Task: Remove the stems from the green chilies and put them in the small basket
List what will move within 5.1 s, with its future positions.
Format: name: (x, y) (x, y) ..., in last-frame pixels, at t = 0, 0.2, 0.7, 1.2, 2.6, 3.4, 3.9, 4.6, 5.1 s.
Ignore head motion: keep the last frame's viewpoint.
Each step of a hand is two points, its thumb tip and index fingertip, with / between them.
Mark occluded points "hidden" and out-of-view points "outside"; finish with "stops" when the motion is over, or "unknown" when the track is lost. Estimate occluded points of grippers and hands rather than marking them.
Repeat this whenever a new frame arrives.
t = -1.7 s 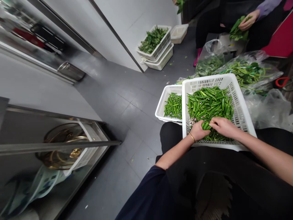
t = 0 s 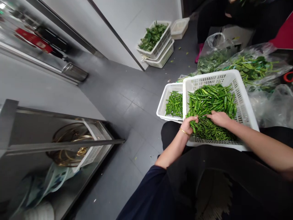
bunch of green chilies: (193, 125) (195, 125) (201, 121) (179, 107) hidden hidden hidden hidden hidden
bunch of green chilies: hidden hidden hidden hidden (198, 121) (211, 127) (201, 126) (206, 127) (204, 123)
left hand: (197, 118)/(197, 119) (199, 119)/(200, 119) (211, 126)/(209, 123) (186, 108)/(182, 105) (203, 114)/(204, 117) (215, 128)/(216, 130) (208, 119)/(207, 122) (215, 129)/(213, 127) (211, 127)/(208, 119)
right hand: (212, 118)/(209, 117) (213, 117)/(211, 116) (215, 123)/(215, 128) (218, 133)/(216, 131) (211, 107)/(209, 104) (217, 121)/(219, 131) (211, 124)/(208, 123) (209, 125)/(213, 129) (223, 106)/(235, 100)

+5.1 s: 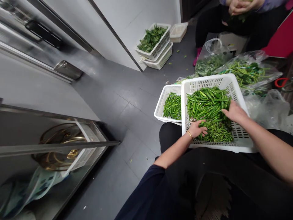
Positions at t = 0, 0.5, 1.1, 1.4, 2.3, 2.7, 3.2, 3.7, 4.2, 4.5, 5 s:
bunch of green chilies: (202, 125) (195, 122) (194, 122) (201, 124) (197, 116) (184, 119) (185, 120) (195, 112) (189, 116) (183, 114) (196, 116)
left hand: (209, 129)/(206, 121) (204, 122)/(203, 120) (203, 122)/(200, 119) (209, 127)/(207, 126) (204, 120)/(197, 117) (188, 114)/(188, 116) (192, 115)/(187, 117) (203, 114)/(197, 113) (199, 119)/(195, 116) (191, 115)/(191, 110) (205, 120)/(202, 115)
right hand: (221, 109)/(232, 103) (221, 109)/(220, 109) (208, 121)/(208, 122) (206, 125)/(207, 130) (201, 114)/(205, 119) (203, 116)/(198, 115) (202, 116)/(199, 117) (203, 111)/(202, 112) (204, 117)/(202, 120) (195, 121)/(200, 120) (209, 115)/(208, 119)

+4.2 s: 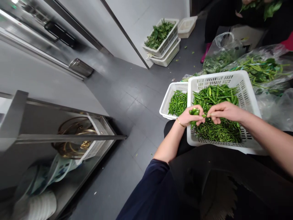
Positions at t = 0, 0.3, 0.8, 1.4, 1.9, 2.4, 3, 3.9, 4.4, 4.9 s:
bunch of green chilies: (195, 114) (188, 112) (202, 113) (184, 113) (187, 111) (196, 109) (197, 109) (207, 122) (196, 117) (207, 123)
left hand: (205, 117)/(201, 114) (197, 112)/(196, 107) (212, 117)/(208, 113) (193, 112)/(191, 109) (195, 107)/(192, 109) (205, 110)/(197, 108) (205, 107)/(198, 104) (217, 128)/(211, 123) (205, 117)/(198, 113) (216, 131)/(211, 123)
right hand: (210, 115)/(208, 118) (200, 119)/(206, 119) (215, 113)/(214, 117) (203, 112)/(201, 110) (203, 110)/(206, 107) (202, 114)/(202, 112) (204, 132)/(211, 135) (215, 127)/(216, 130) (211, 117)/(213, 118) (217, 126)/(220, 134)

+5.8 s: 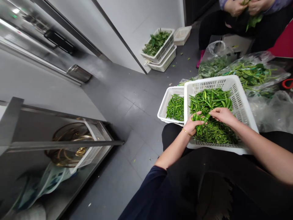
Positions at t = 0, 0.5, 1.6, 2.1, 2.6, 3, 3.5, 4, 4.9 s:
bunch of green chilies: (198, 119) (172, 104) hidden hidden hidden hidden hidden hidden hidden
bunch of green chilies: hidden hidden (213, 132) (203, 140) (202, 125) (196, 121) (193, 120) (195, 121) (201, 123)
left hand: (206, 124)/(203, 114) (178, 103)/(172, 98) (213, 133)/(213, 135) (202, 137)/(206, 139) (211, 127)/(208, 128) (205, 120)/(202, 123) (200, 117)/(199, 119) (203, 119)/(201, 121) (207, 126)/(206, 122)
right hand: (209, 114)/(209, 116) (214, 118)/(214, 118) (213, 129)/(218, 136) (215, 127)/(220, 136) (219, 119)/(227, 115) (206, 120)/(207, 115) (212, 120)/(219, 123) (214, 120)/(218, 123) (212, 124)/(211, 124)

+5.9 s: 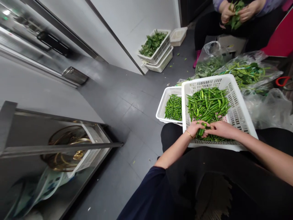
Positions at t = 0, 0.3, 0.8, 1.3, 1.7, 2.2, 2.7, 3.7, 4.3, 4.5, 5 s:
bunch of green chilies: (202, 127) (202, 125) (197, 124) (204, 125) (195, 123) (201, 124) (204, 129) (198, 126) (194, 123) (194, 124) (201, 125)
left hand: (205, 127)/(209, 125) (205, 126)/(207, 123) (201, 121)/(201, 120) (214, 129)/(211, 127) (198, 122)/(198, 118) (208, 123)/(203, 124) (211, 129)/(206, 132) (205, 125)/(205, 126) (198, 121)/(198, 120) (200, 123)/(200, 120) (208, 128)/(205, 129)
right hand: (206, 131)/(216, 132) (209, 125)/(213, 128) (220, 116)/(223, 118) (211, 121)/(214, 125) (211, 120)/(207, 118) (207, 124)/(207, 123) (212, 126)/(211, 126) (210, 123)/(208, 122) (206, 118)/(205, 119) (204, 119)/(203, 119) (205, 118)/(207, 119)

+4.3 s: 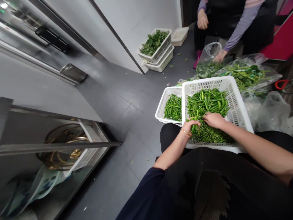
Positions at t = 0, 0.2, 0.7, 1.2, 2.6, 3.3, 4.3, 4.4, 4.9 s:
bunch of green chilies: (194, 124) (195, 125) (201, 127) (200, 120) (198, 126) stops
left hand: (198, 122)/(198, 122) (200, 124)/(200, 122) (209, 129)/(205, 130) (204, 124)/(202, 121) (202, 124)/(201, 122) (202, 125)/(201, 121) (203, 124)/(199, 117) stops
right hand: (206, 120)/(205, 120) (204, 120)/(203, 120) (206, 120)/(207, 120) (209, 121)/(211, 121) (214, 118)/(216, 118) (216, 114)/(216, 113) (206, 130)/(211, 135) (206, 129)/(211, 134) (208, 139)/(210, 143)

